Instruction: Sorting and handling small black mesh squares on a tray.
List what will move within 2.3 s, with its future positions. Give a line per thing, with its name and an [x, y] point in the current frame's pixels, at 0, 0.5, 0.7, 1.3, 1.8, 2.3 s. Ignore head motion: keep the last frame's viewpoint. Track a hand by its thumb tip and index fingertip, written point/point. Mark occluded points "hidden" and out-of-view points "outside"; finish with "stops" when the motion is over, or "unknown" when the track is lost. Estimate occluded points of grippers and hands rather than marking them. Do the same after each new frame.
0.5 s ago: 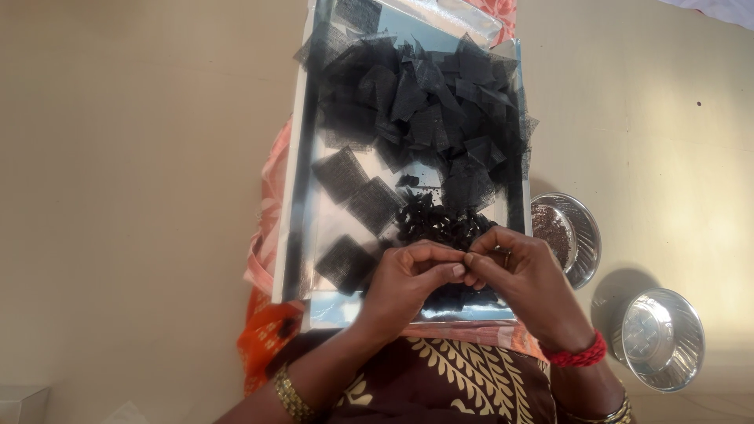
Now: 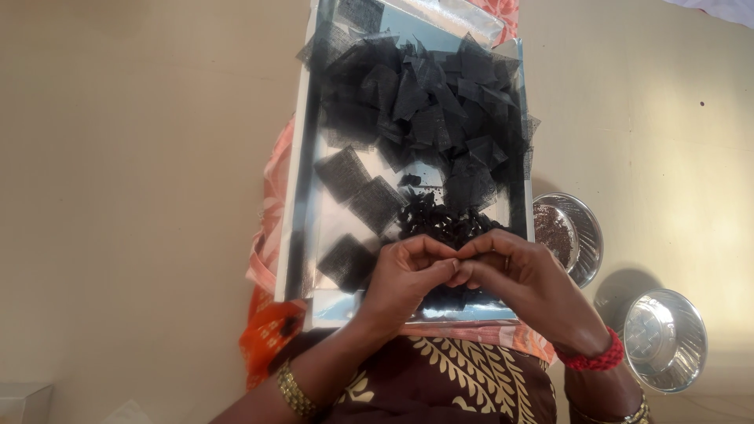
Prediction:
small folded black mesh piece: [457, 259] [466, 262] [468, 261] [465, 264] [471, 266] [459, 267]
right hand: [469, 263]/[457, 260] [471, 266]/[466, 267] [472, 260]/[470, 260] [473, 288]/[468, 256] [478, 262]/[476, 264] [475, 281]/[459, 251]

